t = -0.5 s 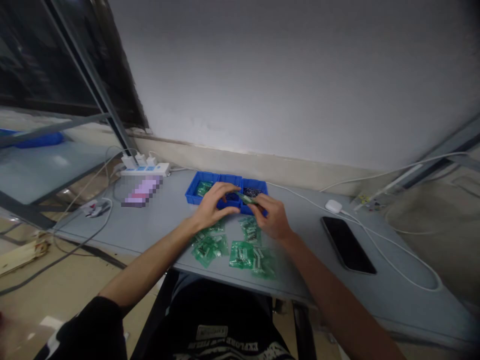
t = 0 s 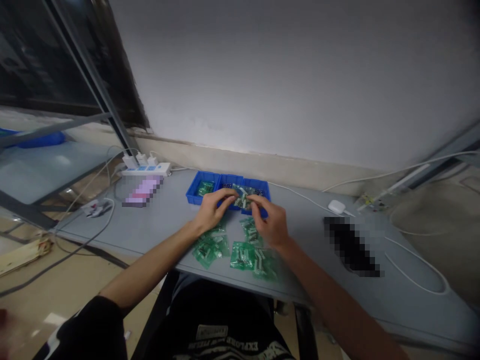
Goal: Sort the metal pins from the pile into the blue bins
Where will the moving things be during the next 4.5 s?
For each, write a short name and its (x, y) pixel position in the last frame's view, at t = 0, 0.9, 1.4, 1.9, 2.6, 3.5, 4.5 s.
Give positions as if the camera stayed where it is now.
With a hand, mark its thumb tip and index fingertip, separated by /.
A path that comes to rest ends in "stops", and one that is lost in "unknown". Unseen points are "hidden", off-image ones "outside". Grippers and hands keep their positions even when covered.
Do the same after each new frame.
small green bag of metal pins: (242, 198) (207, 187) hidden hidden hidden hidden hidden
left hand: (235, 198)/(237, 195) (206, 179)/(203, 171) (221, 189)/(222, 182) (253, 269)/(257, 243) (266, 282)/(267, 263) (265, 249)/(268, 250) (254, 234)/(258, 232)
right hand: (253, 204)/(245, 199) (289, 209)/(285, 201) (343, 253)/(349, 231) (256, 271)/(255, 245) (330, 241)/(347, 229) (273, 248)/(269, 240) unknown

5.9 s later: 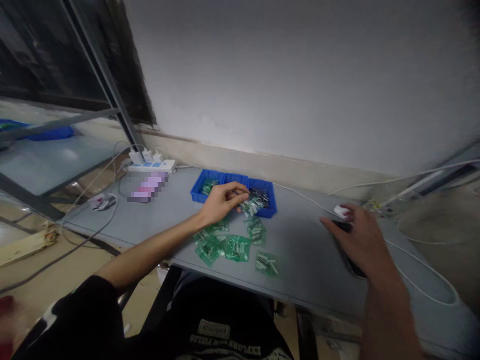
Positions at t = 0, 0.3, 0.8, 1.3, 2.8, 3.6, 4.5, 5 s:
small green bag of metal pins: (238, 248) (238, 248) (238, 248) (238, 248) (231, 238) (237, 209) (232, 202) (231, 200)
left hand: (249, 196)/(248, 194) (246, 193)/(238, 197) (248, 209)/(248, 195) (248, 207)/(249, 203) (223, 181)/(230, 180) (229, 208)/(236, 207) (221, 202)/(233, 197) (222, 198)/(223, 195)
right hand: (322, 217)/(334, 208) (255, 208)/(247, 206) (260, 206)/(269, 202) (257, 209)/(256, 210) (244, 249)/(235, 247) (245, 213)/(241, 207) (243, 209)/(236, 207) (240, 209)/(238, 206)

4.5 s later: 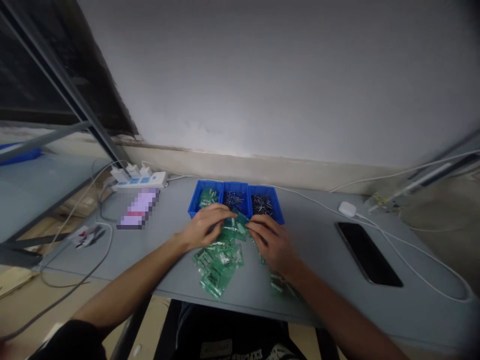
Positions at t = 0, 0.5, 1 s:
left hand: (225, 224)/(239, 218) (227, 219)/(226, 214) (201, 187)/(204, 187)
right hand: (250, 228)/(244, 227) (248, 230)/(246, 227) (274, 212)/(273, 212)

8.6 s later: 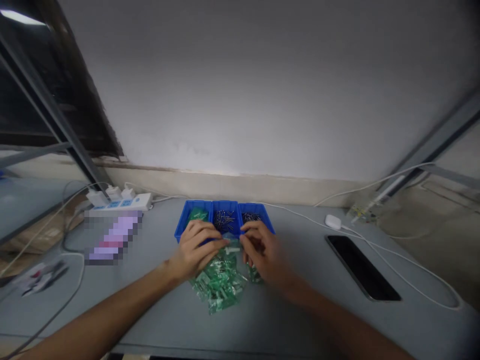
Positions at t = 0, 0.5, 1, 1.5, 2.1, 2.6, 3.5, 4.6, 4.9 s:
small green bag of metal pins: (233, 247) (231, 251) (232, 255) (231, 258) (229, 251) (223, 237) (201, 223) (196, 223) (196, 223)
small green bag of metal pins: hidden hidden hidden hidden hidden hidden (259, 269) (246, 264) (237, 261)
left hand: (221, 249)/(229, 243) (225, 258)/(226, 255) (224, 259)/(221, 254) (221, 255)/(230, 251) (217, 248)/(227, 244) (214, 237)/(213, 237) (201, 219)/(204, 221) (226, 273)/(240, 267) (225, 268)/(237, 262)
right hand: (242, 240)/(239, 237) (240, 253)/(238, 247) (249, 258)/(238, 258) (247, 254)/(238, 255) (247, 251)/(237, 250) (243, 253)/(241, 253) (258, 288)/(252, 266) (246, 257)/(243, 269) (243, 251)/(235, 255)

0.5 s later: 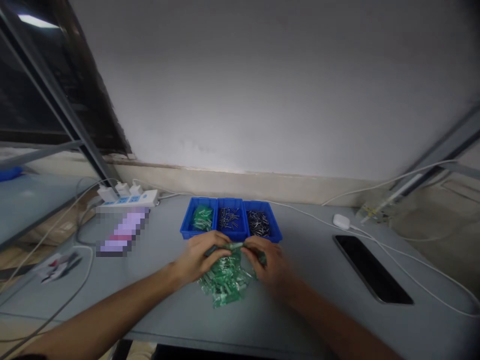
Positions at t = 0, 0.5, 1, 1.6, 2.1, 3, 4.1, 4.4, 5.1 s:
small green bag of metal pins: (235, 246) (236, 250) (235, 253) (233, 246) (227, 233) (205, 218) (201, 218) stops
small green bag of metal pins: hidden hidden hidden hidden hidden (263, 265) (249, 260) (240, 256) (239, 250)
left hand: (229, 253)/(230, 250) (228, 254)/(225, 249) (225, 250)/(234, 246) (221, 243)/(231, 240) (218, 232)/(218, 232) (205, 215)/(208, 217) (230, 267)/(243, 262) (228, 262)/(240, 257) (227, 252)/(236, 241)
right hand: (244, 249)/(242, 243) (253, 253)/(242, 253) (251, 249)/(242, 250) (251, 247)/(241, 246) (247, 249)/(245, 249) (261, 283)/(256, 262) (250, 252)/(246, 265) (247, 246)/(238, 250) (247, 241)/(246, 245)

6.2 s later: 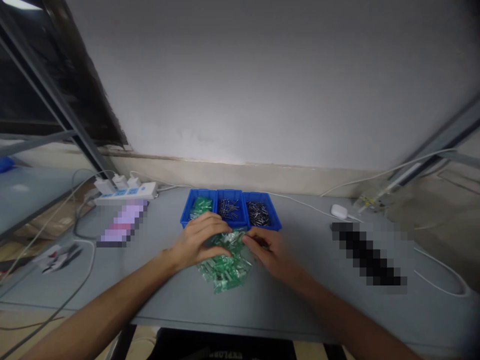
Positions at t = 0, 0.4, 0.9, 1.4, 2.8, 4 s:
small green bag of metal pins: (233, 239) (226, 221) (203, 208) (203, 206) (206, 201) (206, 201)
small green bag of metal pins: hidden hidden (230, 278) (228, 277) (248, 236) (248, 222)
left hand: (230, 256)/(234, 232) (214, 222)/(219, 218) (203, 207)/(197, 212) (209, 213)/(203, 218) (219, 224)/(221, 220) (219, 223)/(223, 207)
right hand: (242, 236)/(252, 251) (245, 237)/(245, 254) (232, 295)/(230, 263) (235, 291)/(229, 267) (256, 225)/(253, 231) (255, 215)/(255, 224)

